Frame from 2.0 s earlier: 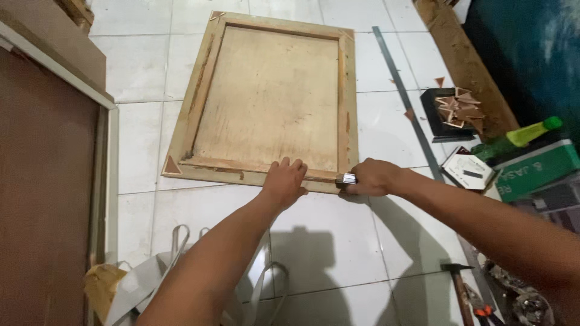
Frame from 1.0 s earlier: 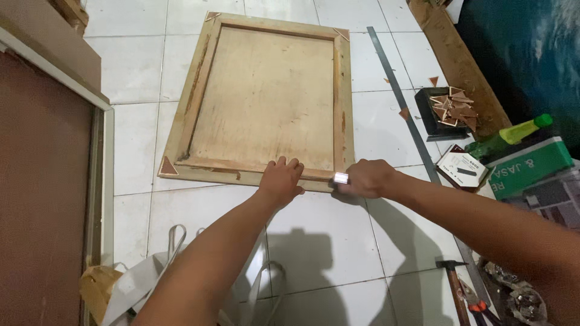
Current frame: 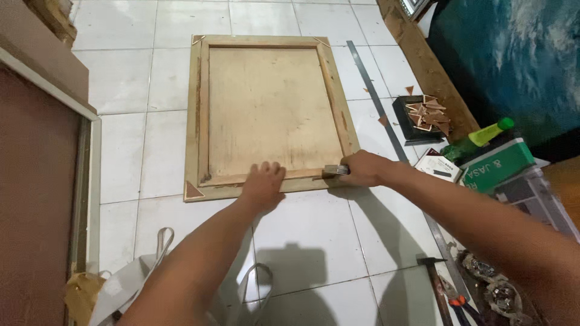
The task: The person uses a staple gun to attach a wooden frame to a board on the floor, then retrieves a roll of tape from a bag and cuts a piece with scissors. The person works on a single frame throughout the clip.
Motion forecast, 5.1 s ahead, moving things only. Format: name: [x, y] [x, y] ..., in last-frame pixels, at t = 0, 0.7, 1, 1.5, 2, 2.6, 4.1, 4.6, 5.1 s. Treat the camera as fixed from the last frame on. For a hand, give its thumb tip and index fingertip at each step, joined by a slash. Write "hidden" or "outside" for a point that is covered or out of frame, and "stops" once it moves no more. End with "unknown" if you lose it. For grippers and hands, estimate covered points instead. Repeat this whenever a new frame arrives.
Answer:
wooden frame with backing board: [267, 110] [266, 108] [267, 109] [269, 110] [274, 111] [273, 111] [279, 111] stops
metal staple gun: [337, 171] [323, 177] [324, 176] [344, 183] [309, 177] [304, 180] [275, 185] [272, 184] [289, 209]
left hand: [284, 196]/[282, 175] [283, 192]/[281, 172] [282, 193]/[281, 174] [247, 198]/[239, 174] [266, 198]/[261, 180] [267, 198]/[262, 178] [240, 213]/[246, 194] [237, 216]/[245, 193] [237, 196]/[239, 186]
right hand: [339, 178]/[342, 169] [321, 187]/[332, 185] [322, 185]/[334, 186] [352, 194]/[352, 199] [306, 190]/[318, 182] [304, 190]/[318, 187] [273, 200]/[285, 189] [276, 198]/[288, 194] [289, 218]/[295, 205]

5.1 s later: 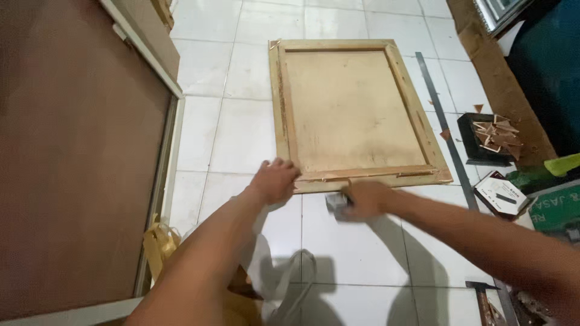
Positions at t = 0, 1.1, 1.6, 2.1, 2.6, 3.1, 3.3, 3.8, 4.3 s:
wooden frame with backing board: [349, 109] [311, 104] [321, 108] [323, 109] [325, 111] [323, 110] [323, 110] [324, 112] [328, 121]
metal staple gun: [341, 205] [373, 237] [372, 241] [385, 226] [407, 193] [407, 191] [406, 191] [405, 190] [415, 187]
left hand: [293, 184]/[295, 176] [303, 157]/[306, 166] [357, 201]/[358, 205] [349, 192]/[349, 172] [356, 195]/[356, 173] [355, 195]/[355, 175] [355, 195]/[355, 175] [354, 196]/[356, 174] [327, 192]/[322, 175]
right hand: [340, 213]/[347, 202] [383, 151]/[375, 154] [379, 274]/[367, 235] [391, 239]/[389, 233] [407, 201]/[414, 197] [401, 198]/[415, 201] [402, 198]/[418, 201] [400, 197]/[418, 201] [418, 192]/[417, 190]

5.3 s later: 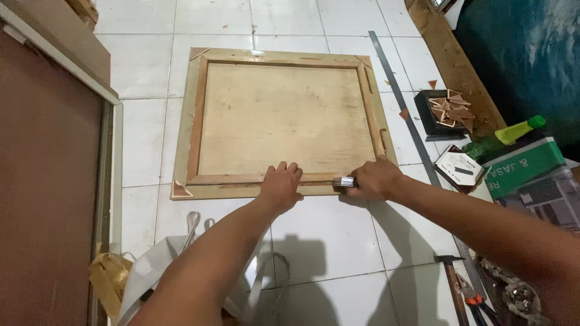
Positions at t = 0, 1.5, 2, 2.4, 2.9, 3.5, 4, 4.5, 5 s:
wooden frame with backing board: [284, 118] [295, 124] [295, 125] [296, 126] [292, 125] [286, 121] [291, 125] [285, 119] [274, 106]
metal staple gun: [345, 183] [317, 186] [315, 184] [329, 183] [265, 190] [262, 192] [271, 200] [358, 226] [373, 211]
left hand: [300, 197]/[297, 176] [273, 204]/[268, 183] [271, 204]/[266, 185] [243, 214]/[238, 187] [241, 206]/[239, 185] [241, 206]/[240, 185] [240, 216]/[235, 188] [258, 207]/[237, 189] [314, 190]/[305, 178]
right hand: [348, 190]/[358, 187] [319, 194]/[329, 190] [319, 195]/[330, 192] [335, 189]/[339, 186] [257, 202]/[281, 192] [259, 203]/[282, 197] [274, 208]/[289, 204] [358, 230]/[376, 232] [373, 218]/[384, 220]

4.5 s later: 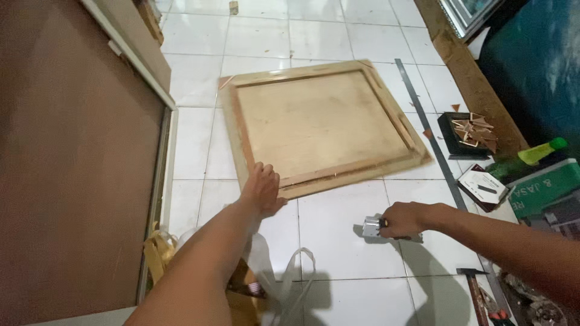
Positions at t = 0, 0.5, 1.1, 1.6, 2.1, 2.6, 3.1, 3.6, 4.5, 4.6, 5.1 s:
wooden frame with backing board: [317, 125] [306, 114] [310, 118] [307, 116] [304, 114] [310, 119] [325, 123] [323, 122] [324, 121] [324, 121] [338, 127]
metal staple gun: [379, 228] [394, 215] [375, 200] [359, 197] [356, 198] [384, 200] [372, 193] [368, 199] [371, 199] [381, 201] [359, 194]
left hand: [287, 202]/[269, 185] [338, 191]/[330, 181] [324, 206]/[325, 184] [321, 203]/[320, 188] [320, 204]/[319, 189] [301, 197]/[295, 167] [325, 205]/[325, 186] [323, 205]/[323, 186] [316, 209]/[319, 184] [305, 207]/[303, 179] [326, 209]/[324, 187]
right hand: [379, 232]/[396, 235] [394, 222]/[405, 226] [377, 208]/[390, 208] [361, 206]/[369, 203] [356, 207]/[372, 213] [377, 206]/[395, 209] [374, 200]/[380, 192] [367, 205]/[381, 207] [366, 210]/[386, 214] [380, 202]/[394, 207] [359, 202]/[370, 199]

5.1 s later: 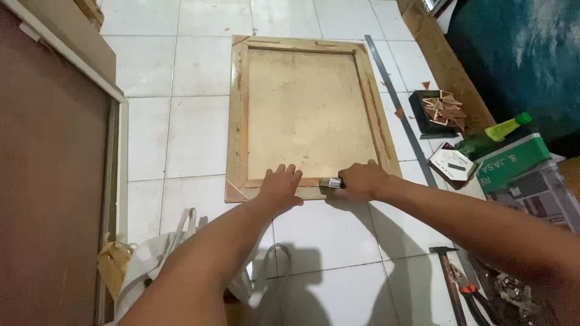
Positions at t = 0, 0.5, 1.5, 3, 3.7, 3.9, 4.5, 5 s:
metal staple gun: [333, 184] [330, 188] [289, 179] [301, 204] [309, 286] stops
left hand: [301, 201]/[298, 178] [300, 201]/[296, 178] [254, 203]/[251, 182] [185, 172]/[179, 177] [208, 173]/[204, 172] [178, 185]/[188, 190] [128, 218]/[112, 244] [101, 292]/[100, 286]
right hand: [333, 192]/[344, 188] [335, 194]/[342, 194] [293, 187]/[299, 188] [303, 213]/[310, 207] [326, 299]/[306, 288] [300, 256]/[294, 249] [184, 311]/[181, 309] [170, 262]/[181, 257]

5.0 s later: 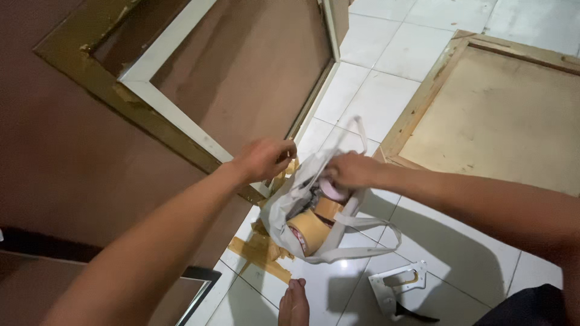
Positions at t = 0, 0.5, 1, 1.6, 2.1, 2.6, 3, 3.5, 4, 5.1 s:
roll of brown tape: [333, 187] [325, 161] [363, 183] [466, 156] [552, 156] [573, 192] [555, 178] [537, 172] outside [482, 317]
left hand: [290, 158]/[290, 156] [316, 175]/[310, 161] [330, 188]/[321, 188] [474, 140]/[469, 142] [558, 141]/[561, 144] [532, 204]/[547, 193] [529, 202]/[551, 194] [500, 192]/[504, 192] outside/[572, 273] [486, 314]/[482, 316]
right hand: [325, 172]/[329, 177] [346, 137]/[326, 161] [355, 166]/[358, 185] [483, 132]/[471, 144] [579, 116]/[571, 135] outside [551, 198]/outside [540, 200]/[577, 185] outside outside

